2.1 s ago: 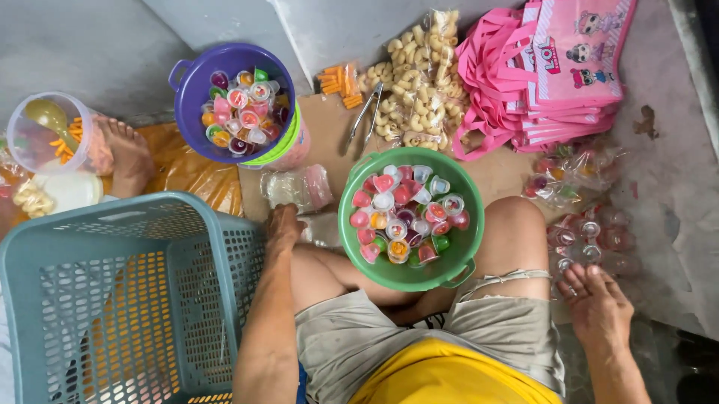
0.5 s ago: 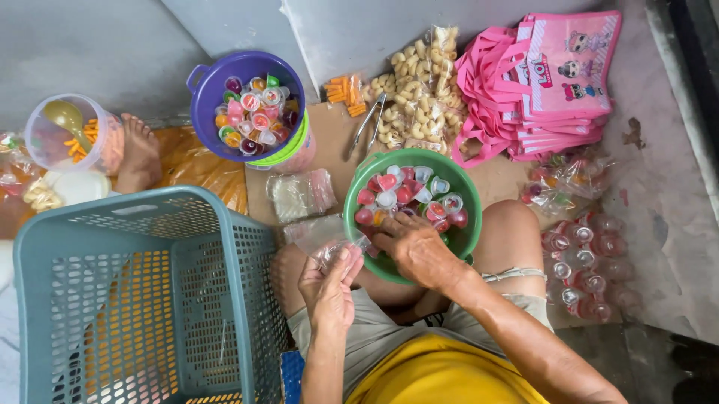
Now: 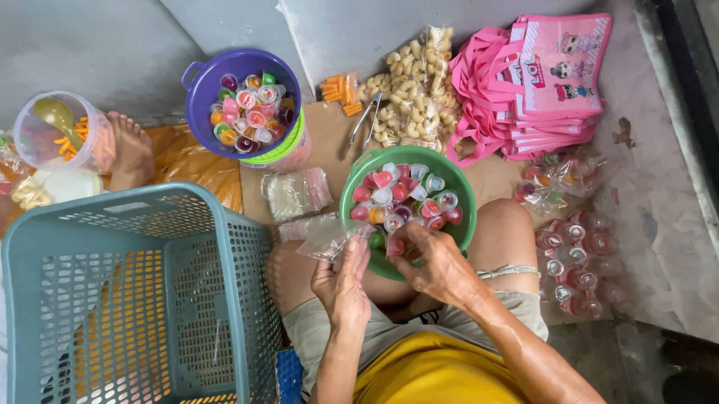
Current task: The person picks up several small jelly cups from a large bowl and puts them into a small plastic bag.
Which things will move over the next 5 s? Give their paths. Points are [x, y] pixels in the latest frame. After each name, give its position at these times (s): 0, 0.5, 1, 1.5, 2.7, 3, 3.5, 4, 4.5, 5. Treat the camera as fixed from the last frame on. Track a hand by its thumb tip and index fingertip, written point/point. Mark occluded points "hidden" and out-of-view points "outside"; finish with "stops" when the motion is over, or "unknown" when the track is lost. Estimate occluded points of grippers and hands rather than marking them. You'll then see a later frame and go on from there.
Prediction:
small clear plastic bag: [333, 239] [367, 242] [380, 239] [368, 240] [354, 242] [357, 246] [341, 248] [349, 246] [331, 248] [338, 249]
pink jelly cup: [395, 246] [392, 241] [388, 239] [385, 243] [365, 235] [370, 237] [352, 239] [362, 238] [342, 237] [347, 239]
orange jelly cup: hidden hidden hidden hidden [383, 250] [365, 252] [347, 255] [358, 254] [344, 254] [349, 255]
red jelly cup: hidden hidden hidden hidden hidden hidden hidden [411, 230] [414, 215] [414, 215]
left hand: [353, 248]/[349, 240] [390, 257]/[379, 240] [390, 262]/[383, 240] [383, 260]/[366, 229] [374, 255]/[350, 236] [378, 259]/[353, 238] [359, 261]/[345, 243] [360, 260]/[351, 245] [342, 256]/[330, 243] [346, 256]/[336, 243]
right hand: [399, 263]/[397, 248] [402, 255]/[400, 242] [406, 247]/[407, 241] [413, 252]/[403, 254] [398, 252]/[395, 260] [395, 266]/[382, 260] [433, 216]/[425, 205] [428, 233]/[420, 228] [423, 248]/[420, 235] [413, 256]/[411, 235]

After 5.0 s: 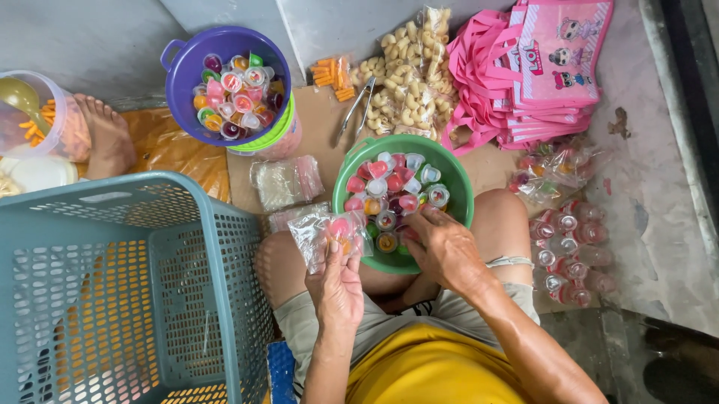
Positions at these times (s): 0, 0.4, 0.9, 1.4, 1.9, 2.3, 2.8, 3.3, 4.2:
small clear plastic bag: [329, 238] [350, 238] [330, 235] [329, 234] [343, 233] [353, 235] [358, 241] [365, 247] [395, 265]
pink jelly cup: [339, 228] [362, 228] [339, 224] [338, 225] [357, 226] [364, 227] [355, 232] [359, 247] [388, 274]
orange jelly cup: [342, 245] [365, 245] [344, 240] [340, 241] [346, 244] [350, 247] [357, 251] [374, 263] [411, 270]
green jelly cup: [404, 247] [404, 247] [404, 247] [399, 240] [393, 232] [380, 242] [375, 238] [383, 245] [395, 261]
left hand: [338, 245]/[328, 231] [360, 251]/[351, 229] [345, 241]/[327, 229] [343, 242]/[323, 231] [358, 244]/[342, 233] [365, 251]/[358, 239] [378, 256]/[373, 252] [362, 273]/[359, 256] [384, 255]/[391, 251]
right hand: [406, 245]/[406, 224] [389, 249]/[394, 241] [401, 227]/[404, 199] [400, 253]/[404, 239] [386, 249]/[398, 231] [391, 254]/[388, 243] [391, 247]/[386, 238] [402, 248]/[403, 250] [422, 246]/[428, 230]

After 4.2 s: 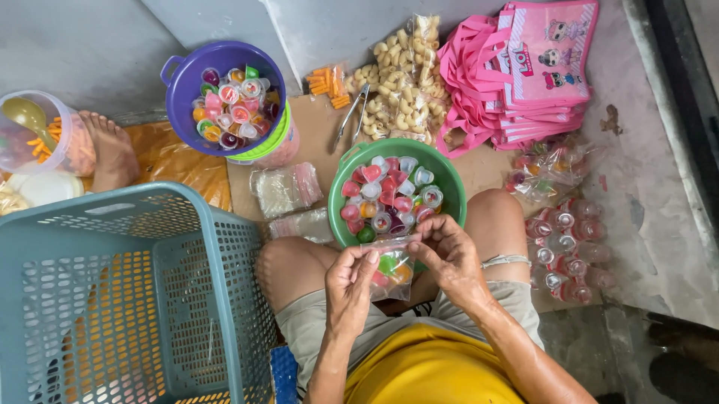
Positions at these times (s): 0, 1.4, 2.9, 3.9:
small clear plastic bag: [389, 268] [395, 272] [419, 285] [549, 195]
orange jelly cup: [402, 273] [412, 279] [454, 285] hidden
green jelly cup: [388, 264] [396, 269] [426, 286] [567, 194]
left hand: [375, 259]/[383, 255] [381, 260]/[389, 264] [412, 267]/[395, 258] [323, 221]/[321, 228]
right hand: [413, 249]/[418, 233] [418, 250]/[433, 236] [473, 262]/[467, 228] [509, 243]/[527, 230]

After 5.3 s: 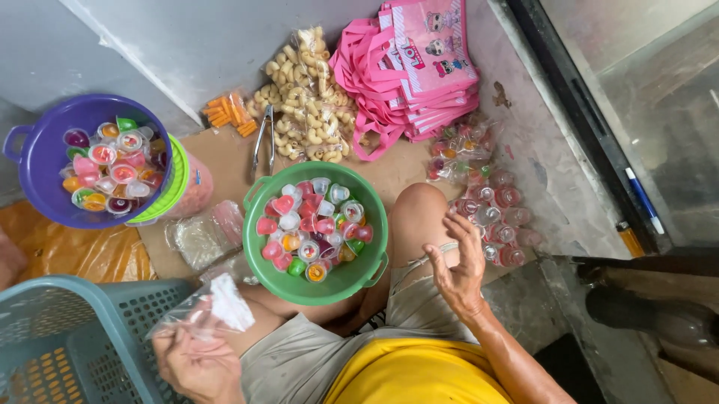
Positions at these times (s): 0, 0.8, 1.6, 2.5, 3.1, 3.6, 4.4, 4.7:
small clear plastic bag: [204, 313] [314, 316] [261, 315] [232, 335] [237, 322] [255, 318] stops
green jelly cup: [297, 267] [297, 267] hidden hidden [290, 276] [287, 293] [280, 293] [287, 291]
left hand: [188, 332]/[187, 320] [340, 333]/[315, 293] [267, 312]/[268, 302] [263, 337]/[242, 316] [259, 327]/[249, 303] [284, 324]/[271, 296] [270, 325]/[259, 302] [271, 322]/[258, 297]
right hand: [423, 244]/[442, 219] [354, 307]/[346, 282] [321, 272]/[323, 275] [286, 286]/[281, 278] [282, 298]/[275, 280] [289, 311]/[293, 301] [281, 317]/[270, 292] [288, 316]/[279, 294]

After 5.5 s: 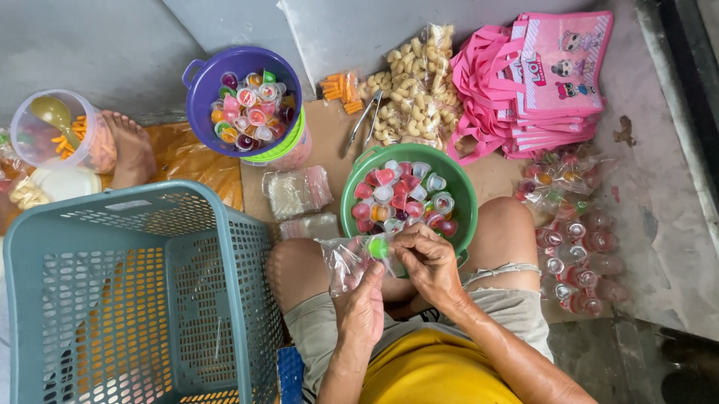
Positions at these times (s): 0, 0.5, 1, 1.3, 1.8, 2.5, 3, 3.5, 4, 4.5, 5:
small clear plastic bag: [357, 261] [353, 261] [343, 259] [342, 259] [338, 258] [364, 253] [366, 251] [369, 252] [380, 249] [407, 266] [406, 259]
purple jelly cup: [353, 275] [348, 275] hidden hidden hidden hidden [364, 261] [367, 265] [382, 266] [414, 281] [418, 279]
green jelly cup: [379, 248] [359, 251] [347, 248] [348, 246] [343, 248] [363, 245] [366, 244] [369, 245] [379, 246] [399, 274] [402, 270]
orange jelly cup: [395, 250] [395, 250] [395, 250] [395, 250] [397, 251] [381, 250] [383, 249] [390, 252] [396, 254] [415, 264] [417, 263]
left hand: [378, 270]/[358, 240] [367, 265]/[354, 249] [344, 262]/[342, 261] [342, 261]/[347, 252] [339, 258]/[339, 248] [366, 256]/[365, 243] [379, 255]/[377, 241] [379, 256]/[379, 241] [369, 262]/[368, 251] [399, 256]/[402, 256] [395, 255]/[399, 252]
right hand: [399, 255]/[387, 246] [389, 270]/[380, 261] [410, 248]/[400, 231] [401, 256]/[392, 246] [412, 247]/[397, 244] [400, 262]/[391, 248] [396, 257]/[390, 254] [391, 257]/[382, 251] [410, 248]/[410, 243] [424, 245]/[430, 226] [429, 244]/[438, 232]

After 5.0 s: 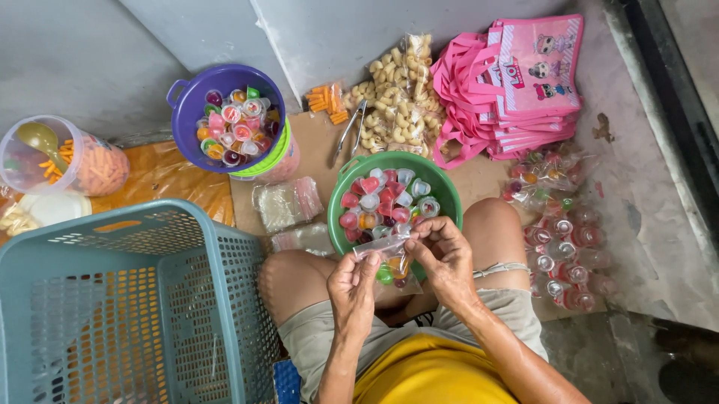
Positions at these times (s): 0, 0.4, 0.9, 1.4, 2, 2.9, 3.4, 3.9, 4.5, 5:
small clear plastic bag: [388, 263] [393, 263] [395, 260] [395, 266] [389, 268] [392, 268] [391, 270] [392, 271] [411, 271] [472, 241]
green jelly cup: [384, 274] [389, 275] [392, 275] [392, 281] [394, 282] [391, 284] [392, 281] [392, 281] [405, 280] [467, 250]
orange jelly cup: [399, 266] [403, 269] [407, 271] [407, 273] [406, 276] [403, 276] [406, 278] [407, 279] [420, 279] [483, 242]
left hand: [376, 259]/[381, 256] [379, 260]/[386, 258] [385, 263]/[390, 260] [393, 266]/[392, 258] [393, 267]/[380, 249] [396, 265]/[374, 235] [388, 269]/[367, 239] [367, 277]/[351, 252] [413, 291]/[414, 268] [427, 268]/[424, 245]
right hand: [410, 247]/[418, 235] [409, 248]/[420, 226] [404, 253]/[419, 228] [404, 259]/[417, 235] [408, 257]/[419, 240] [405, 256]/[416, 245] [411, 258]/[422, 246] [412, 260]/[425, 249] [446, 255]/[451, 239] [491, 258]/[490, 248]

